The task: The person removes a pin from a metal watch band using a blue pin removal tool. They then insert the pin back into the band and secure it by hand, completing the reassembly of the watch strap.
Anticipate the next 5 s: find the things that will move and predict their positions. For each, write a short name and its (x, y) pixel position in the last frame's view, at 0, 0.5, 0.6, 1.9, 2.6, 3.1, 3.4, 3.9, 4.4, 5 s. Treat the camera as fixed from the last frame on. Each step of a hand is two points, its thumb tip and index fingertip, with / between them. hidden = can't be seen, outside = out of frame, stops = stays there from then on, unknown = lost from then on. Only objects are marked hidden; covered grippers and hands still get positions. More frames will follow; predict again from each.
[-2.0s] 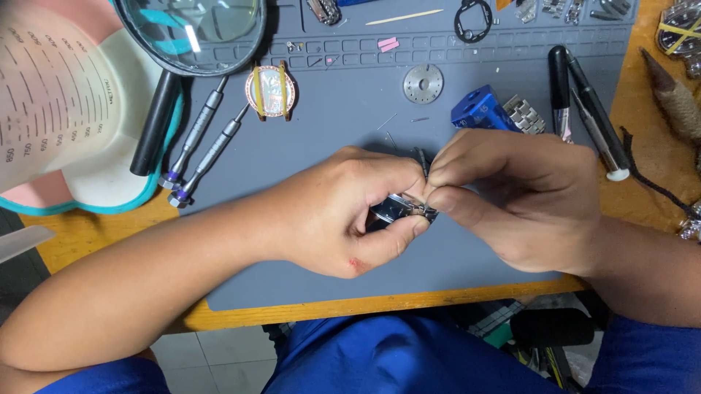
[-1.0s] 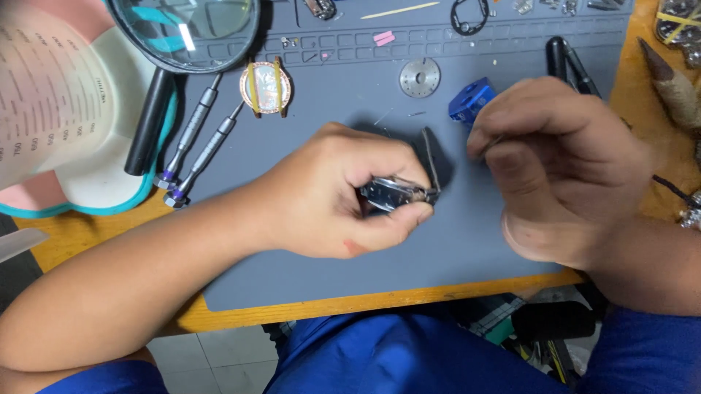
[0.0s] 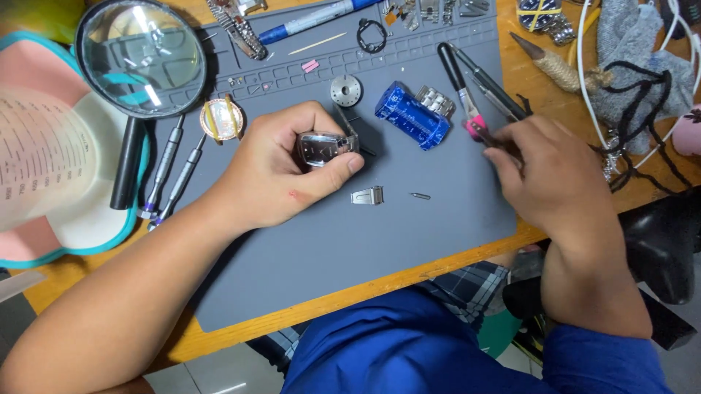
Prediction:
silver watch with dark dial and band: (323, 149) (326, 159) (333, 165) (360, 168) (365, 164) (354, 145) (353, 151) stops
metal tweezers: (495, 137) (443, 121) (417, 141) (452, 189) (436, 201) (434, 173) (416, 183) (403, 190) stops
left hand: (358, 160)/(332, 156) (359, 174)/(347, 168) (361, 185)/(340, 178) (363, 185)/(376, 182) (372, 180)/(366, 181) (360, 165)/(373, 166) (358, 168)/(361, 179) (363, 177)/(345, 180) stops
right hand: (492, 153)/(504, 140) (436, 128)/(423, 99) (411, 145)/(388, 123) (393, 207)/(399, 152) (390, 189)/(406, 164) (419, 173)/(405, 141) (412, 170)/(406, 157) (398, 185)/(398, 153) (392, 176)/(395, 161) (396, 170)/(401, 160)

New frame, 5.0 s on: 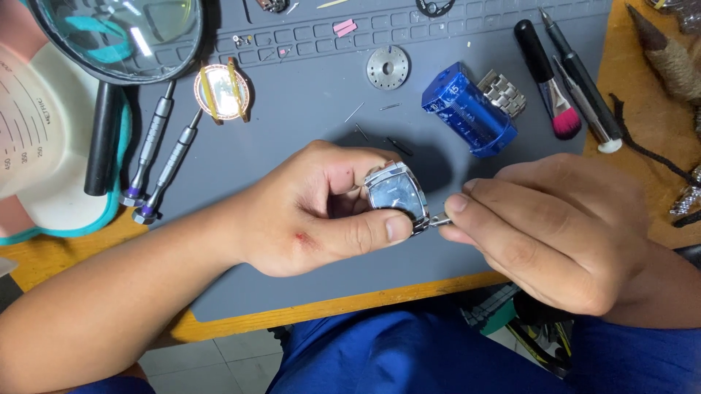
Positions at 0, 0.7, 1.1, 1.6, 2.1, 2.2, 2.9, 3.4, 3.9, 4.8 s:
silver watch with dark dial and band: (395, 194) (390, 188) (388, 186) (388, 181) (388, 183) (388, 183) (392, 188) stops
metal tweezers: (440, 221) (430, 217) (428, 214) (431, 210) (428, 212) (428, 212) (434, 216) (442, 220) (436, 219) (425, 220)
left hand: (407, 229)/(383, 233) (406, 217)/(375, 228) (405, 216)/(420, 229) (406, 212)/(402, 228) (405, 215)/(428, 222) (406, 214)/(430, 221) (406, 219)/(401, 227) (406, 224)/(393, 230) (408, 222)/(396, 228) (405, 222)/(403, 224)
right hand: (444, 211)/(454, 200) (435, 211)/(451, 202) (436, 215)/(448, 200) (439, 207)/(446, 193) (441, 207)/(446, 195) (439, 209)/(446, 195) (439, 214)/(449, 197) (444, 219)/(458, 200) (443, 217)/(454, 202) (428, 224)/(442, 209)

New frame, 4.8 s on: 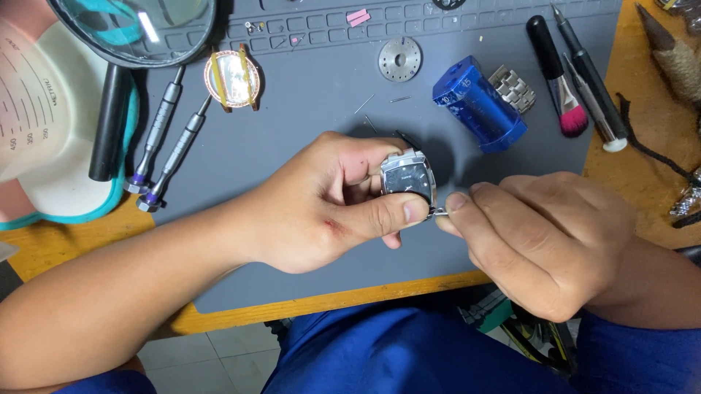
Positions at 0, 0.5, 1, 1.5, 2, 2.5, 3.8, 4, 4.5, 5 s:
silver watch with dark dial and band: (407, 180) (407, 179) (406, 169) (409, 202) (390, 159) (407, 156) (399, 179) stops
metal tweezers: (441, 211) (438, 210) (586, 73) (581, 89) stops
left hand: (423, 212)/(419, 215) (424, 210)/(420, 215) (422, 199)/(410, 206) (433, 235)/(430, 210) (418, 179)/(384, 173) (427, 183)/(413, 161) (402, 176)/(363, 190) (402, 173)/(365, 188) (374, 160)/(360, 192) (369, 162)/(361, 190)
right hand: (442, 217)/(456, 202) (440, 216)/(456, 200) (584, 78)/(606, 55) (493, 191)/(528, 93) (487, 149)/(501, 108) (455, 231)/(484, 217) (419, 190)/(412, 184) (422, 187)/(415, 181) stops

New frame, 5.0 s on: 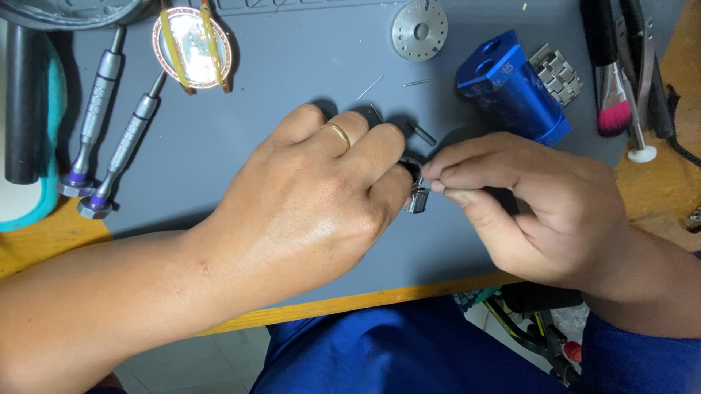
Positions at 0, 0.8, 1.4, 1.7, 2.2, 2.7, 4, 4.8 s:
silver watch with dark dial and band: (414, 183) (411, 183) (414, 187) (412, 188) (407, 186) (411, 188) (421, 251) (449, 318)
left hand: (379, 158)/(367, 193) (378, 158)/(364, 194) (377, 162)/(367, 196) (383, 170)/(370, 195) (393, 176)/(371, 196) (420, 204)/(370, 194) (438, 295)/(412, 275) (476, 381)/(464, 336)
right hand: (445, 183)/(442, 185) (428, 182)/(427, 182) (423, 202)/(425, 188) (421, 202)/(421, 194) (424, 186)/(420, 192) (485, 179)/(495, 181) (439, 258)/(453, 211) (504, 324)/(500, 278)

